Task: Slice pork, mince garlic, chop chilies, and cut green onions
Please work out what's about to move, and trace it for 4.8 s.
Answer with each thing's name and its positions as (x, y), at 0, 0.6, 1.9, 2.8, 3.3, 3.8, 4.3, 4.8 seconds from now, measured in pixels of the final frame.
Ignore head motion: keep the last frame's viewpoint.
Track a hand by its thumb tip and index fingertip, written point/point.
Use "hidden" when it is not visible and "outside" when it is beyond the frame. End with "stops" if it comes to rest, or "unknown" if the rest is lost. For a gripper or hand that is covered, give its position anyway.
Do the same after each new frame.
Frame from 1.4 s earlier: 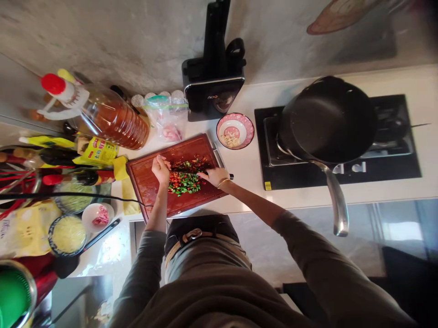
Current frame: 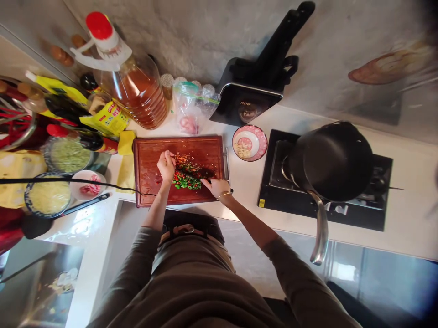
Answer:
black cleaver: (194, 175) (196, 175) (190, 172) (205, 163) (204, 166) (204, 168) (206, 181) (209, 195)
pink-rimmed dish: (249, 143) (249, 143) (249, 143) (249, 143) (249, 143) (238, 158) (223, 178) (173, 244)
chopped red and green chilies: (186, 175) (187, 175) (182, 172) (179, 180) stops
left hand: (166, 152)/(172, 158) (165, 152)/(170, 159) (151, 182)/(155, 176) (207, 181)/(214, 177) (240, 168)/(234, 162) unknown
right hand: (201, 181)/(208, 184) (202, 178)/(211, 181) (196, 193)/(201, 194) (225, 179)/(224, 173) unknown

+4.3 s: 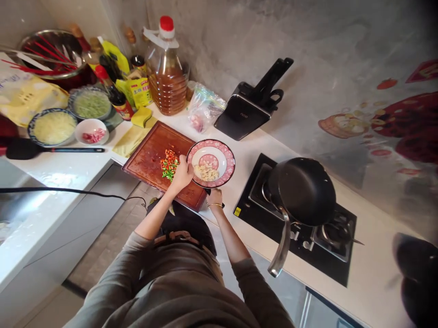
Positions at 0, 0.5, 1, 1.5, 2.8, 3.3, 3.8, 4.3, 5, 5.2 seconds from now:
black cleaver: (195, 171) (193, 183) (185, 186) (176, 198) (165, 195) (178, 165) (164, 179) (160, 187) (185, 176) (172, 181)
pink-rimmed dish: (211, 163) (142, 211) (145, 211) (152, 205) (150, 204) (142, 200) (142, 200) (141, 201) (143, 200) (145, 202)
chopped red and green chilies: (169, 165) (169, 165) (169, 165) (169, 172) (166, 168) (169, 168) (159, 184) stops
left hand: (191, 165)/(189, 162) (121, 214)/(122, 210) (130, 214)/(129, 212) (138, 207)/(139, 204) (134, 201)/(136, 198) (127, 196)/(129, 195) (128, 193)/(130, 192) (127, 193)/(130, 192) (129, 195)/(132, 192) (130, 196)/(133, 194)
right hand: (209, 192)/(208, 189) (200, 202)/(203, 201) (185, 202)/(190, 204) (179, 212)/(184, 214) (174, 210)/(182, 208) (185, 177)/(191, 178) (178, 187)/(182, 185) (180, 191)/(180, 188) (192, 188)/(197, 187) (183, 195)/(187, 192)

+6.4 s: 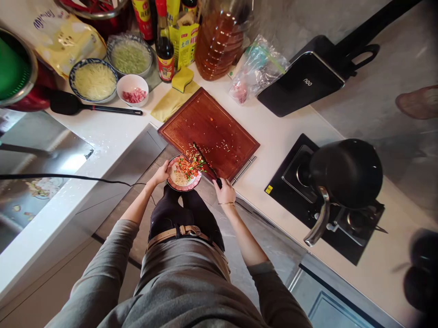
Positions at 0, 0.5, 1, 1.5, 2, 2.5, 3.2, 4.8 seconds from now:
black cleaver: (206, 163) (190, 170) (196, 162) (197, 173) (185, 171) (180, 172) (201, 150) (223, 141)
pink-rimmed dish: (183, 173) (183, 175) (177, 171) (178, 172) (172, 178) (164, 184) (184, 162) (158, 125)
chopped red and green chilies: (190, 164) (186, 169) (180, 166) (180, 167) (172, 173) (167, 181) (186, 157) (156, 118)
left hand: (172, 167)/(172, 166) (173, 167)/(173, 166) (167, 164)/(167, 163) (167, 165)/(167, 164) (162, 169)/(163, 168) (153, 173)/(157, 167) (172, 150)/(175, 147) (143, 130)/(143, 129)
right hand: (214, 180)/(217, 179) (200, 187)/(202, 186) (210, 176)/(212, 174) (204, 187)/(206, 186) (196, 182)/(197, 188) (194, 181)/(199, 185) (213, 166)/(214, 171) (230, 157)/(233, 155)

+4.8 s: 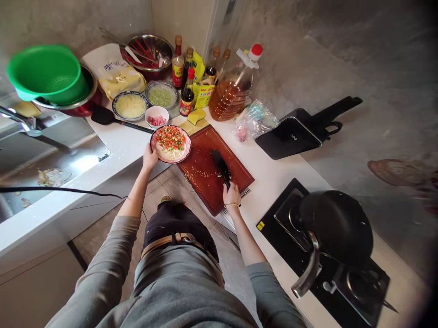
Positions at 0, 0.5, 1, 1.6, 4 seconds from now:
black cleaver: (222, 169) (219, 171) (219, 173) (219, 174) (222, 178)
pink-rimmed dish: (170, 144) (220, 149) (259, 154) stops
chopped red and green chilies: (170, 138) (221, 145) (261, 150) (258, 154) (258, 154)
right hand: (226, 184)/(229, 183) (222, 186)/(224, 184) (222, 187)/(224, 184) (243, 194)/(243, 194) (243, 196)/(242, 197)

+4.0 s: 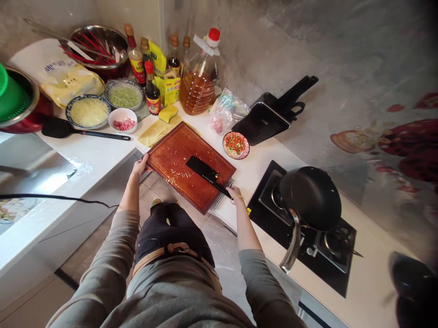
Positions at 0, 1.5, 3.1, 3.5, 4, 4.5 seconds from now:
black cleaver: (206, 174) (82, 191) (14, 207) outside (19, 203) (14, 190)
wooden cutting board: (191, 167) (33, 215) (10, 207) stops
left hand: (149, 154)/(150, 161) outside unknown
right hand: (227, 188)/(227, 189) (96, 198)/(98, 200) (3, 219)/(18, 210) outside outside/(9, 202) outside/(12, 204)

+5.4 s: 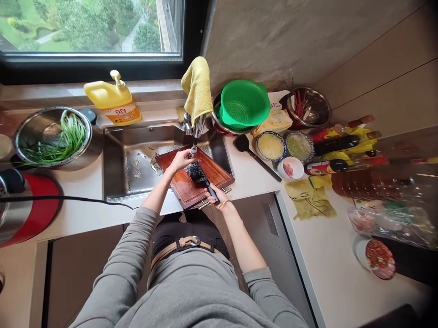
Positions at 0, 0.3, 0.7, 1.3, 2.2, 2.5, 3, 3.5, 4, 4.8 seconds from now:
black cleaver: (200, 178) (214, 173) (220, 172) (208, 172) (220, 174) (224, 174) (221, 173) (220, 171) (229, 174) (226, 174)
chrome swivel faucet: (197, 129) (199, 130) (189, 129) (185, 132) (194, 131) (196, 131) (206, 130) (193, 129) (197, 130) (199, 129)
left hand: (197, 161)/(196, 160) (206, 168)/(205, 166) (180, 169)/(176, 168) (182, 173)/(179, 171) unknown
right hand: (209, 182)/(206, 190) (219, 182)/(215, 191) (225, 182)/(221, 190) (214, 182)/(212, 191) (223, 184)/(220, 192) (227, 184)/(224, 192) (224, 181)/(221, 189) (225, 181)/(221, 189) (234, 184)/(229, 191) (230, 184)/(226, 192)

